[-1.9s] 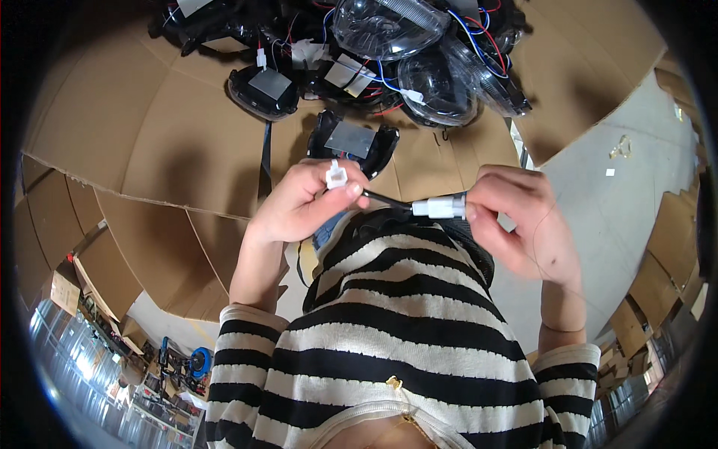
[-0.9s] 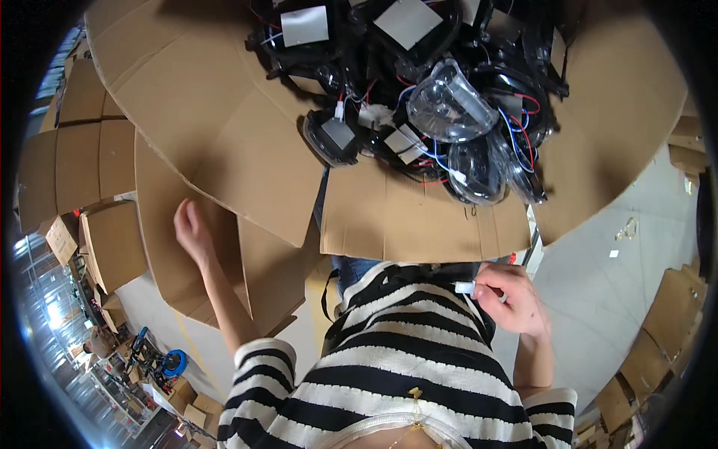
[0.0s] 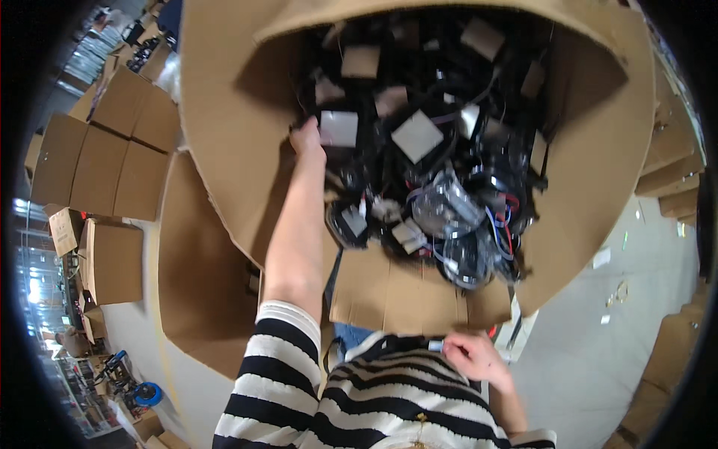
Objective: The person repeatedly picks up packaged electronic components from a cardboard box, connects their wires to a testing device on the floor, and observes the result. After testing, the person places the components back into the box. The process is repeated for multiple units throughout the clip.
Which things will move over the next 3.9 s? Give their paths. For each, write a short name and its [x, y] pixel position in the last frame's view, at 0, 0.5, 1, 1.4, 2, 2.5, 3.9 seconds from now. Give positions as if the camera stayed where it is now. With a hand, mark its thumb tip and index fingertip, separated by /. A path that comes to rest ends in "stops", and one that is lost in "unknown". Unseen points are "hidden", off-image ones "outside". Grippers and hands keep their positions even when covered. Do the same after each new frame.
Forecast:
white test plug with thin lead: [438, 346] [435, 344] [427, 349] [437, 343] [437, 345] [440, 329] [458, 343]
black headlight with wires: [338, 131] [320, 143] [388, 286] [401, 270] [418, 299] [419, 290] [422, 285]
left hand: [308, 119]/[306, 124] [331, 135]/[328, 129] [383, 255]/[379, 220] [407, 306]/[422, 302] [410, 347]/[395, 354] [424, 326]/[409, 341] [414, 325]/[422, 324]
right hand: [445, 351]/[445, 351] [443, 348]/[442, 346] [438, 354]/[438, 351] [446, 347]/[447, 347] [450, 348]/[454, 345] [455, 335]/[453, 330] [468, 346]/[473, 343]

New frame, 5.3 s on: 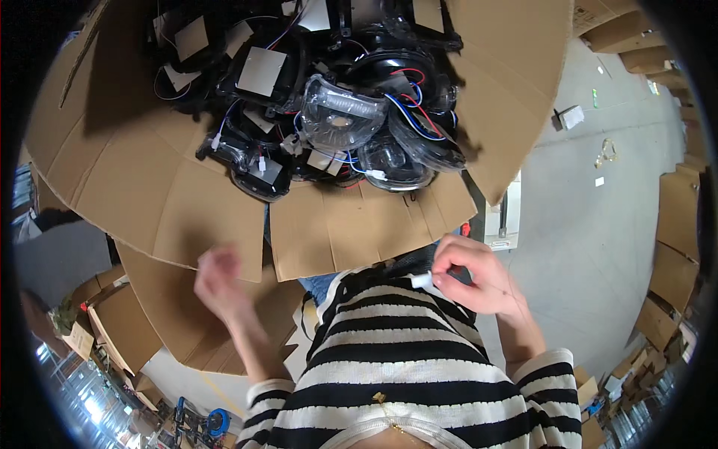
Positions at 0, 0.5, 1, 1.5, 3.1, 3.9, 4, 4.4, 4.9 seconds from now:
white test plug with thin lead: [422, 281] [435, 283] [433, 290] [415, 295] [447, 277] [436, 267] [437, 269] [468, 257] [425, 275]
black headlight with wires: [427, 137] [426, 144] [418, 161] [341, 218] [330, 212] [331, 217] [323, 219] [250, 286] hidden
left hand: [210, 253]/[226, 245] [419, 112]/[391, 106] [378, 132]/[384, 122] [355, 229]/[369, 207] [342, 252]/[346, 238] [354, 276]/[357, 260] [356, 280]/[359, 264] [138, 366]/[138, 350] [191, 270]/[194, 270]
right hand: [438, 281]/[443, 277] [450, 283]/[454, 281] [449, 290]/[453, 286] [431, 294]/[433, 289] [458, 280]/[464, 274] [453, 272]/[458, 267] [452, 272]/[456, 268] [477, 262]/[480, 256] [441, 276]/[445, 274]

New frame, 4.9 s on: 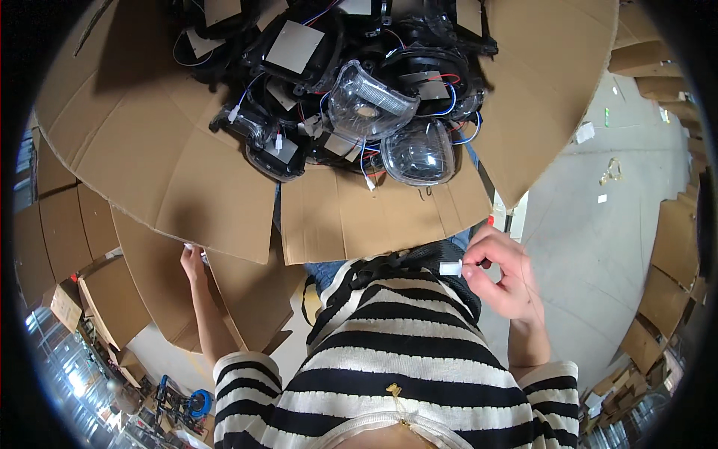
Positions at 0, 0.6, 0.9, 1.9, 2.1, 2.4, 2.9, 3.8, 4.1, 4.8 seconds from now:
white test plug with thin lead: [451, 268] [436, 279] [431, 270] [415, 278] [412, 282] [410, 289] [402, 282] [412, 215] [416, 210] [450, 255]
black headlight with wires: [369, 102] [365, 101] [352, 146] [337, 163] stops
black headlight with wires: hidden hidden [373, 97] [360, 123] [339, 158] [323, 198] [329, 194] [345, 192] [345, 191] [352, 187]
left hand: [192, 242]/[195, 242] [394, 115]/[395, 86] [356, 197]/[355, 177] [328, 113]/[332, 113] [316, 142]/[326, 139] [317, 182]/[332, 170] [358, 219]/[370, 192] [366, 217]/[376, 178] [373, 213]/[382, 179] [365, 244]/[374, 230]
right hand: [467, 270]/[471, 269] [452, 280]/[454, 277] [447, 273]/[450, 269] [431, 281]/[436, 275] [428, 283]/[433, 278] [427, 289]/[430, 286] [418, 281]/[423, 276] [426, 221]/[434, 219] [435, 216]/[438, 213] [459, 257]/[462, 254]

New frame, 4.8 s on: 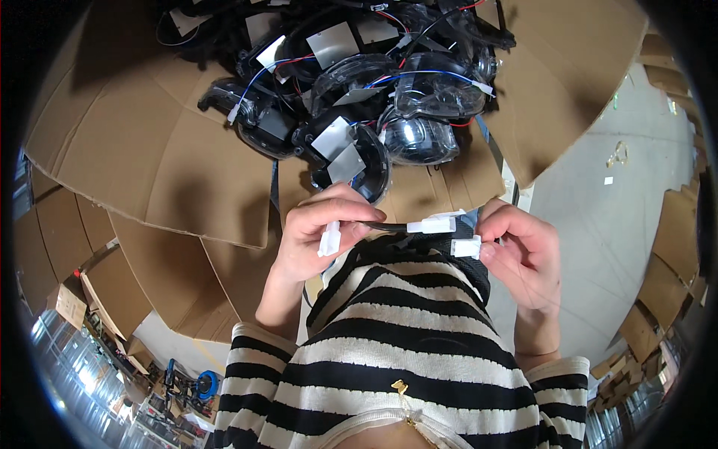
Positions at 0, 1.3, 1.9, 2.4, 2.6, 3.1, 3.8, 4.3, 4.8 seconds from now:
white test plug with thin lead: [466, 247] [475, 255] [437, 251] [440, 254] [439, 254] [444, 250] [451, 234] [458, 201] [437, 198]
black headlight with wires: [352, 168] [138, 292] hidden hidden hidden hidden hidden hidden hidden
left hand: [369, 231]/[379, 216] [87, 331]/[83, 323] [212, 199]/[198, 184] [443, 97]/[442, 83] [452, 122]/[461, 103] [449, 140]/[457, 130] [431, 155]/[440, 155] [396, 197]/[395, 203] [398, 201]/[404, 208]
right hand: [476, 249]/[480, 246] [487, 255]/[491, 256] [452, 254]/[456, 252] [454, 258]/[458, 255] [455, 259]/[457, 253] [458, 256]/[461, 252] [466, 238]/[467, 234] [471, 203]/[470, 200] [454, 200]/[454, 198]

